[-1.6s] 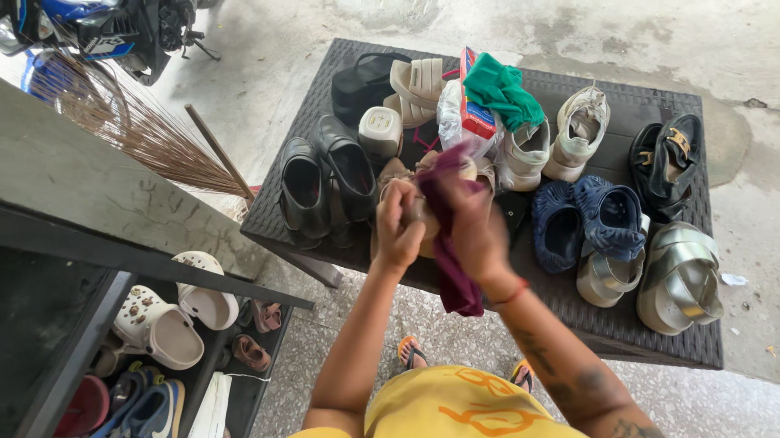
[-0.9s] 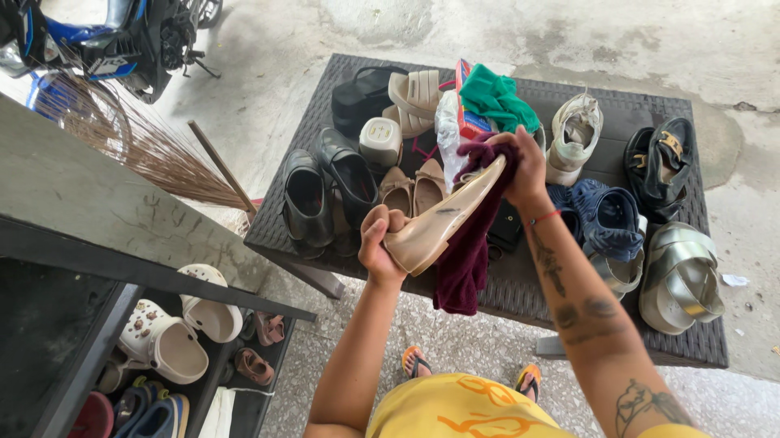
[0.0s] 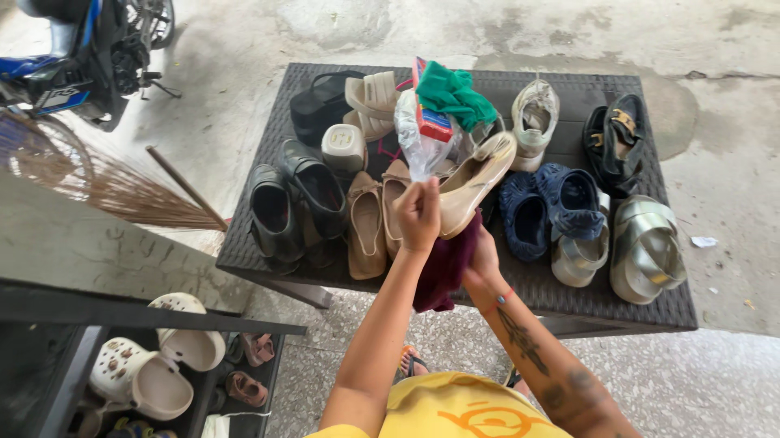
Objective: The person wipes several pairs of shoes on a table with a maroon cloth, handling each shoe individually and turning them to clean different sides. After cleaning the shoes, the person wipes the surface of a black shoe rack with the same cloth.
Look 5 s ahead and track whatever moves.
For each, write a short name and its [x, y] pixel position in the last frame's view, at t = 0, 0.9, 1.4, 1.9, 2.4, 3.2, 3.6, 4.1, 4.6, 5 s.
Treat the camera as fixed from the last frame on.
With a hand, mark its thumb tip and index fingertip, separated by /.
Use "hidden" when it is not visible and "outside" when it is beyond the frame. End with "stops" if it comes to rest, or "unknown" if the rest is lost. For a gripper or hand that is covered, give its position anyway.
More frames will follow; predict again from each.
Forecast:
maroon cloth: [446, 265] [495, 306] [473, 300] [490, 252] [473, 297] [406, 120] [406, 208] [419, 131] [421, 148] [401, 169]
glossy beige flat shoe: [473, 185] [457, 178] stops
tan pointed block-heel pump: [395, 204] [395, 204] [395, 204] [408, 203] [407, 208] [386, 203] [364, 146] [426, 211] [438, 208] [384, 130]
left hand: [436, 181]/[430, 206] [413, 195]/[398, 186] [394, 210]/[384, 200] [412, 208]/[405, 183] [375, 179]/[380, 177] [358, 169]/[392, 135] [325, 170]/[361, 129] [364, 163]/[394, 134] [365, 167]/[402, 141] [339, 153]/[375, 127]
right hand: [471, 214]/[451, 203] [523, 282]/[506, 272] [507, 276]/[491, 271] [548, 227]/[510, 219] [497, 280]/[485, 273] [404, 166]/[407, 135] [408, 258]/[403, 232] [425, 159]/[416, 142] [432, 174]/[423, 147] [414, 210]/[405, 169]

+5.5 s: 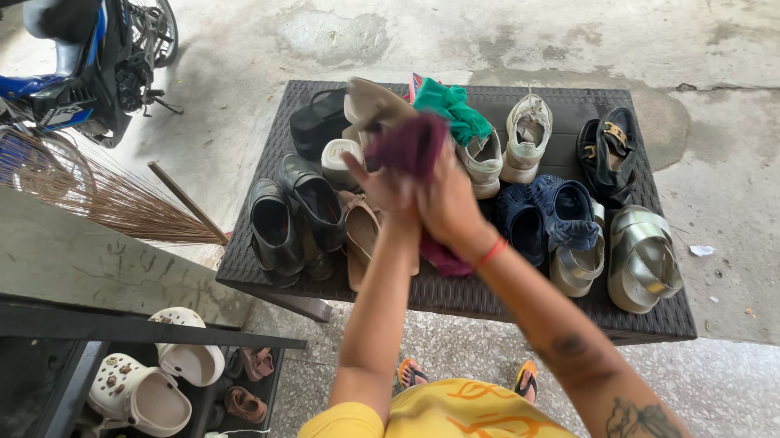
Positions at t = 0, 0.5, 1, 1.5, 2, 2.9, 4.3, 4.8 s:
maroon cloth: [412, 148] [418, 222] [464, 198] [464, 216] [546, 134] [474, 157] [462, 278] [551, 232]
tan pointed block-heel pump: [388, 122] [365, 131] [377, 146] [410, 160] [410, 176] [425, 182] [474, 158] [495, 181]
left hand: [343, 158]/[371, 121] [306, 158]/[331, 123] [315, 173]/[331, 133] [344, 152]/[374, 130] [439, 185]/[451, 142] [482, 188]/[481, 123] [473, 220]/[451, 213] [480, 242]/[466, 218]
right hand: [416, 177]/[416, 139] [411, 252]/[405, 213] [462, 152]/[463, 142] [508, 162]/[479, 161] [543, 163]/[552, 123] [470, 171]/[488, 107] [452, 245]/[444, 215] [594, 199]/[579, 184]

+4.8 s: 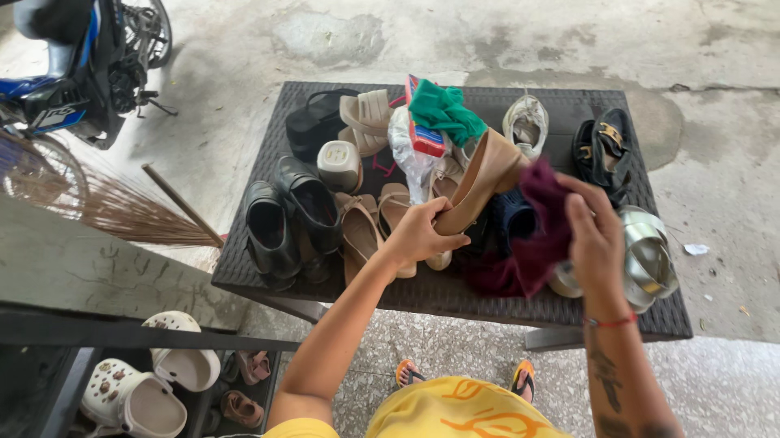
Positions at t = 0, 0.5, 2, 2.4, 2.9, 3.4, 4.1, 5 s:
maroon cloth: [534, 234] [495, 246] [452, 276] [463, 266] [458, 269] [474, 258] [481, 289] [499, 298]
tan pointed block-heel pump: [478, 185] [555, 218] hidden hidden hidden hidden [405, 220] [482, 212]
left hand: [466, 246]/[451, 223] [479, 258]/[469, 239] [444, 231]/[440, 205] [448, 231]/[444, 206] [442, 210]/[446, 193] [442, 237]/[449, 225] [386, 154]/[377, 141] [495, 196]/[484, 199]
right hand: [573, 200]/[558, 185] [476, 197]/[483, 202] [444, 193]/[442, 171] [468, 160]/[452, 175] [443, 176]/[442, 165] [468, 155]/[438, 184] [513, 262]/[498, 256] [541, 273]/[519, 270]

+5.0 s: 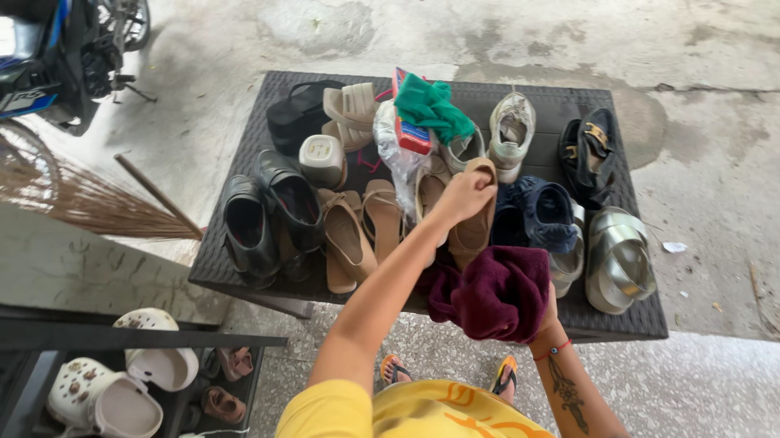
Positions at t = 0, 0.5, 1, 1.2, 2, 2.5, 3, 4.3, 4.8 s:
maroon cloth: [494, 292] [436, 266] [400, 224] [426, 218] [416, 257] [429, 132] [412, 213] [377, 277] [377, 277]
tan pointed block-heel pump: [475, 213] [460, 200] [460, 200] [460, 200] [460, 200] [460, 200] [460, 200] [468, 221] [473, 237]
tan pointed block-heel pump: [347, 237] [340, 233] [363, 184] [389, 230] [309, 202] [400, 254] [328, 207] [391, 227] [411, 226]
left hand: [493, 188]/[481, 190] [362, 223]/[331, 211] [383, 205]/[415, 200] [401, 218]/[425, 198] [348, 189]/[315, 153] [393, 223]/[415, 176] [336, 177]/[319, 140] [414, 210]/[402, 189] [431, 207]/[418, 190]
right hand: [537, 268]/[515, 264] [464, 235]/[436, 236] [395, 233]/[390, 204] [408, 166]/[408, 145] [436, 263]/[422, 248] [454, 101]/[421, 89] [427, 193]/[406, 180] [487, 194]/[469, 181] [472, 201]/[468, 170]

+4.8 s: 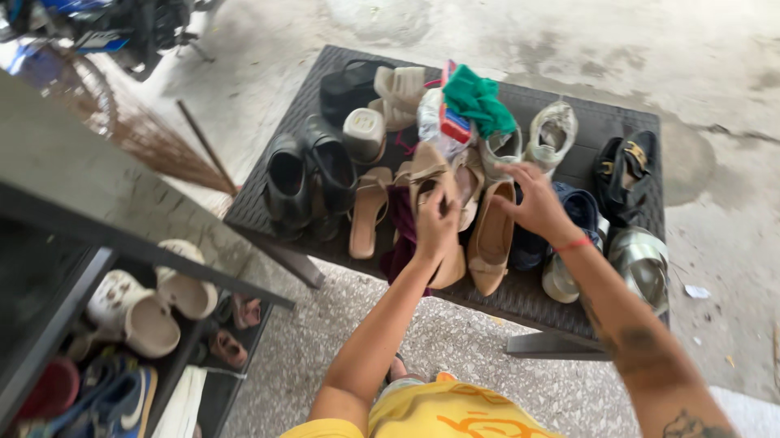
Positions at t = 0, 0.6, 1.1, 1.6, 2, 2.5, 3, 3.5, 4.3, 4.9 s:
maroon cloth: [402, 237] [412, 219] [375, 348] outside outside outside outside outside outside outside
tan pointed block-heel pump: [436, 213] [474, 182] [487, 207] [487, 207] hidden hidden hidden hidden hidden hidden
left hand: [458, 200]/[448, 183] [420, 237]/[422, 231] [367, 277]/[348, 268] outside outside outside outside outside outside outside
right hand: [498, 202]/[500, 172] [494, 172]/[514, 155] [385, 294]/[362, 226] outside outside outside outside outside outside outside

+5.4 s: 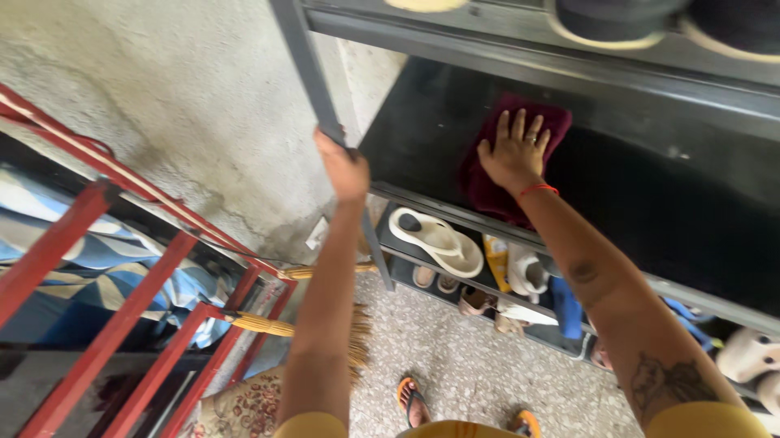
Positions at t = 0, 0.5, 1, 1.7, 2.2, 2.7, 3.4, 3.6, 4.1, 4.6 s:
maroon cloth: [514, 156] [390, 122] [436, 141] [731, 232] [658, 194] [468, 130] [444, 148] [535, 165] [603, 166] [485, 114]
left hand: [349, 152]/[318, 119] [363, 155]/[339, 122] [361, 153]/[334, 124] [362, 150]/[333, 120] [357, 154]/[331, 123] [360, 152]/[331, 128] [369, 156]/[337, 125] [366, 159]/[317, 141] [424, 171]/[416, 132] [424, 173]/[414, 134]
right hand: [483, 144]/[508, 112] [359, 135]/[360, 115] [424, 142]/[428, 114] [731, 219]/[764, 214] [612, 175]/[662, 162] [434, 123]/[467, 98] [437, 177]/[430, 143] [522, 184]/[526, 148] [592, 121]/[624, 106] [462, 93]/[482, 73]

